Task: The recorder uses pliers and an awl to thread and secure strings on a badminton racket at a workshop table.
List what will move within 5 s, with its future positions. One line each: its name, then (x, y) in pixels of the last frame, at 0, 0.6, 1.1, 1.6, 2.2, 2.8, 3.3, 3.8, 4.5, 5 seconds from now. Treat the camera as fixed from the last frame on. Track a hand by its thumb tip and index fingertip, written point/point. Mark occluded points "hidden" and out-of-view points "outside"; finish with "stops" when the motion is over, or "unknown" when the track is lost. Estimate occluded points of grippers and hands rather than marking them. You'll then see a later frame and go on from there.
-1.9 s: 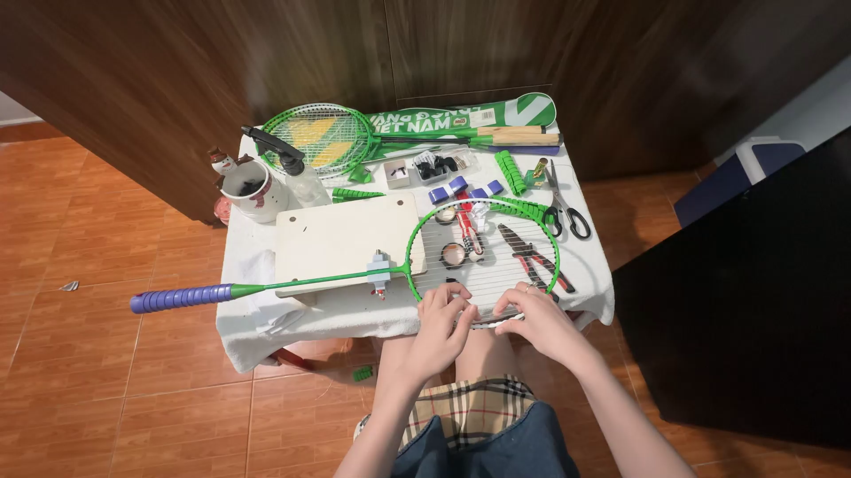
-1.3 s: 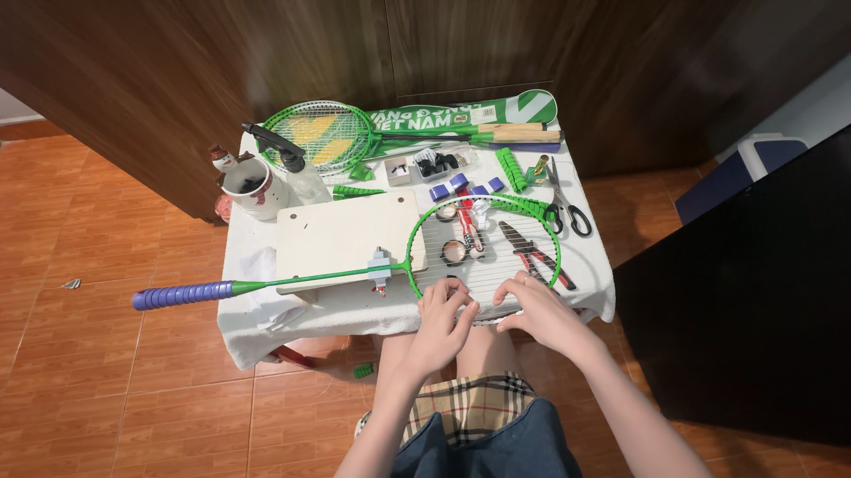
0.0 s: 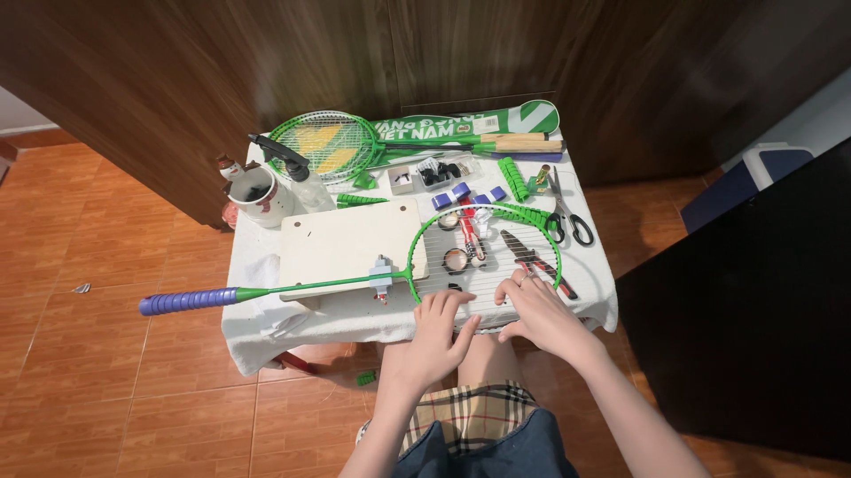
thin white racket string: (489, 316) (487, 310) (482, 307) (484, 304) (491, 284) (479, 291) (487, 285) (483, 286) (474, 286) (486, 281)
left hand: (477, 319)/(470, 298) (461, 299)/(474, 312) (465, 303)/(472, 308) (466, 305)/(471, 307) (461, 298)/(469, 308) (458, 297)/(463, 299) (452, 284)/(466, 304) (440, 276)/(458, 299) (451, 282)/(462, 295) (440, 277)/(455, 299)
right hand: (502, 341)/(504, 299) (502, 336)/(500, 293) (488, 326)/(492, 297) (497, 306)/(496, 293) (524, 275)/(522, 268) (492, 281)/(489, 287) (514, 268)/(508, 270) (516, 271)/(503, 272) (488, 274)/(489, 287) (526, 259)/(512, 264)

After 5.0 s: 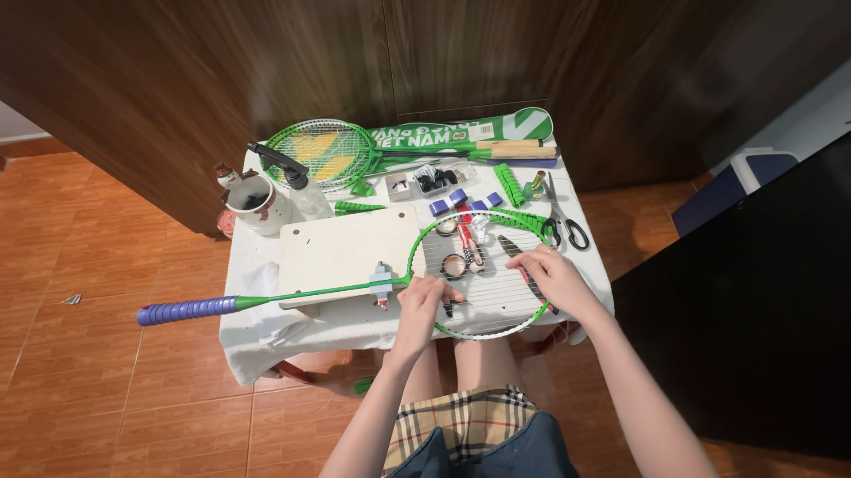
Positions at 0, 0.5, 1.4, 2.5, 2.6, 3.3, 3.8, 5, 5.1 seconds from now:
thin white racket string: (485, 283) (470, 280) (480, 281) (486, 274) (486, 274) (469, 272) (483, 266) (473, 264) (476, 263)
left hand: (440, 279)/(456, 301) (449, 285)/(454, 281) (440, 275)/(458, 297) (445, 277)/(461, 289) (442, 276)/(459, 290) (452, 284)/(451, 280) (447, 261)/(454, 284) (440, 262)/(450, 276) (434, 261)/(451, 275)
right hand: (525, 261)/(511, 266) (487, 269)/(485, 282) (513, 262)/(498, 265) (526, 248)/(511, 263) (524, 248)/(512, 260) (484, 254)/(487, 272) (516, 247)/(511, 261) (508, 246)/(499, 256) (519, 242)/(508, 254)

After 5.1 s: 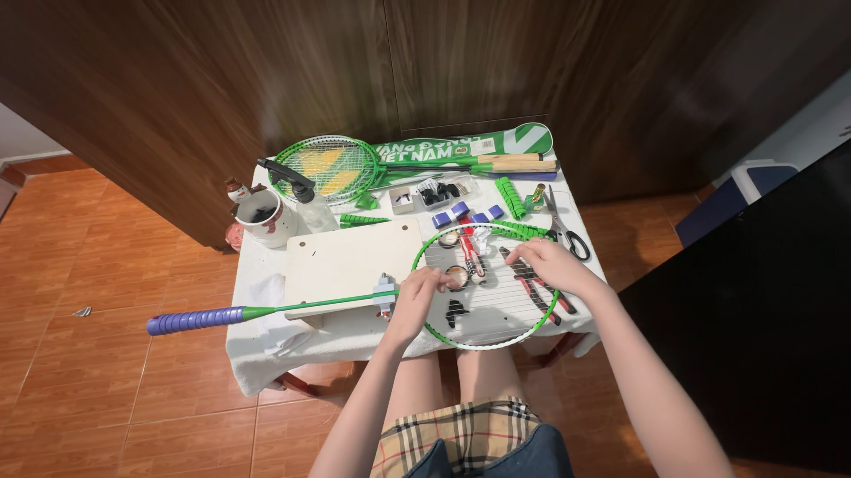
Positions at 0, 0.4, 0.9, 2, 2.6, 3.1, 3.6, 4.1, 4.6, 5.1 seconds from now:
thin white racket string: (479, 272) (478, 273) (473, 269) (473, 269) (471, 262) (483, 261) (469, 262) (473, 257) (481, 255) (473, 253)
left hand: (437, 270)/(454, 284) (432, 267)/(454, 287) (447, 275)/(448, 274) (430, 263)/(452, 282) (448, 257)/(456, 272) (433, 251)/(448, 270) (435, 249)/(450, 271) (455, 261)/(461, 270) (439, 250)/(458, 263) (440, 248)/(458, 255)
right hand: (521, 252)/(511, 264) (519, 256)/(509, 267) (492, 254)/(497, 273) (504, 258)/(495, 266) (490, 249)/(493, 263) (520, 243)/(515, 256) (493, 245)/(487, 262) (492, 246)/(491, 259) (515, 240)/(508, 252) (489, 240)/(490, 255)

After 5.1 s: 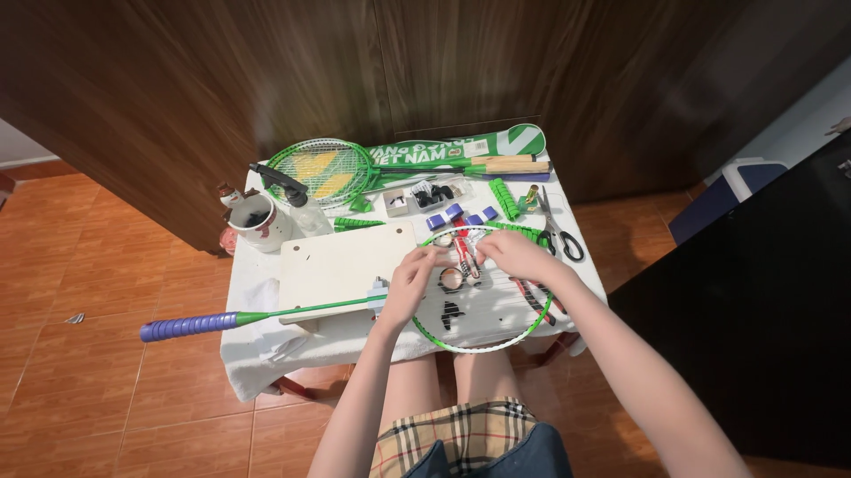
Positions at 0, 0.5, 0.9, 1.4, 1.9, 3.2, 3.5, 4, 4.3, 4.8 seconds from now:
thin white racket string: (467, 260) (473, 258) (472, 260) (466, 252) (468, 254) (468, 248) (469, 249) (466, 250) (465, 246) (470, 239)
left hand: (433, 257)/(451, 263) (440, 247)/(452, 270) (431, 246)/(449, 269) (443, 252)/(450, 251) (440, 251)/(448, 267) (445, 242)/(448, 264) (434, 243)/(443, 264) (433, 248)/(443, 266) (434, 249)/(448, 254) (462, 238)/(455, 253)
right hand: (482, 247)/(484, 261) (501, 243)/(497, 257) (500, 242)/(496, 256) (484, 240)/(485, 256) (500, 237)/(491, 248) (490, 238)/(486, 253) (497, 231)/(492, 246) (489, 235)/(484, 244) (481, 235)/(480, 250) (488, 228)/(482, 239)

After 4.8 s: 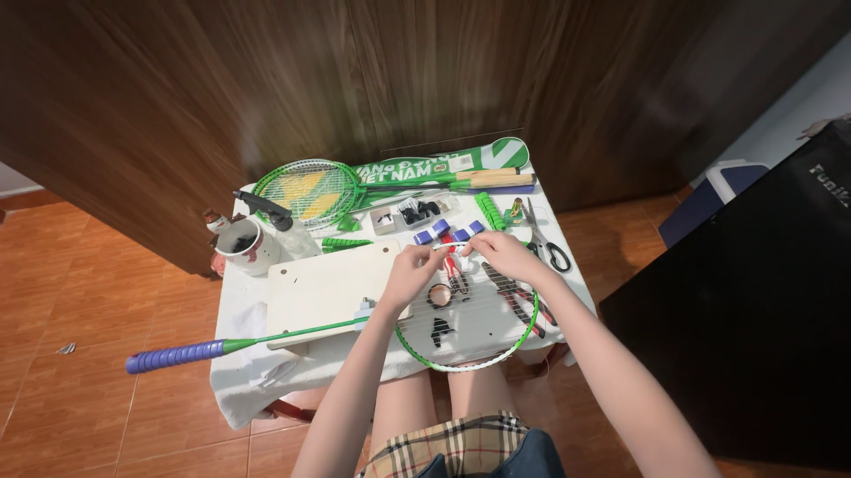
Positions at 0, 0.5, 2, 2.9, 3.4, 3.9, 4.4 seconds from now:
thin white racket string: (455, 254) (451, 252) (437, 257) (438, 258) (437, 257) (441, 257) (438, 250)
left hand: (446, 253)/(440, 269) (436, 256)/(432, 270) (413, 261)/(406, 267) (414, 260)/(407, 273) (435, 267)/(428, 255) (423, 266)/(423, 263) (425, 265)/(421, 265)
right hand: (472, 242)/(467, 254) (470, 244)/(464, 252) (457, 256)/(457, 257) (461, 252)/(458, 256) (446, 253)/(444, 254) (461, 257)/(462, 256) (448, 251)/(449, 242)

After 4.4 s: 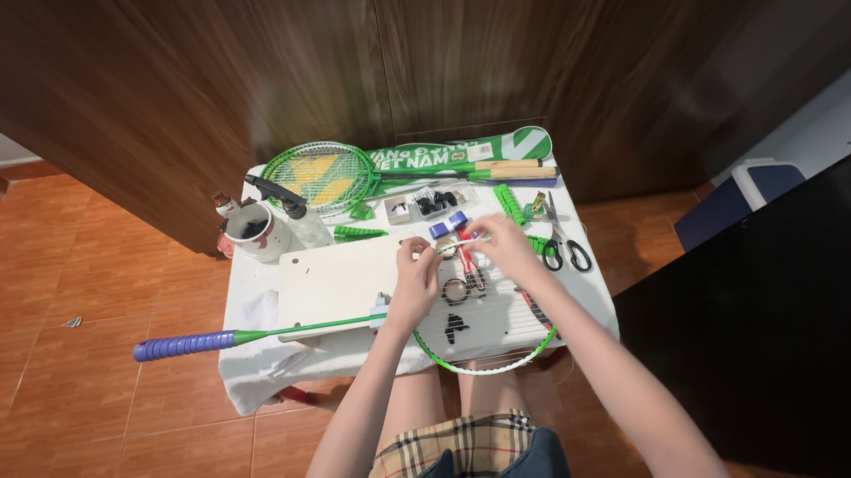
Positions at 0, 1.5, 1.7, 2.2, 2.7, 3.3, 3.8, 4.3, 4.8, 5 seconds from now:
thin white racket string: (455, 246) (488, 231) (492, 227) (533, 247) (499, 237) (503, 230) (520, 228) (585, 256) (569, 298) (544, 327)
left hand: (440, 261)/(437, 261) (428, 262)/(433, 243) (421, 267)/(429, 239) (425, 260)/(431, 248) (424, 261)/(432, 248) (424, 261)/(426, 235) (428, 261)/(433, 249) (430, 261)/(437, 250) (475, 277)/(475, 266) (533, 344)/(532, 349)
right hand: (465, 248)/(466, 238) (504, 227)/(488, 231) (509, 225)/(496, 228) (534, 248)/(541, 261) (500, 239)/(499, 240) (506, 211)/(512, 234) (526, 216)/(525, 230) (588, 254)/(617, 216) (591, 315)/(572, 276) (571, 342)/(547, 305)

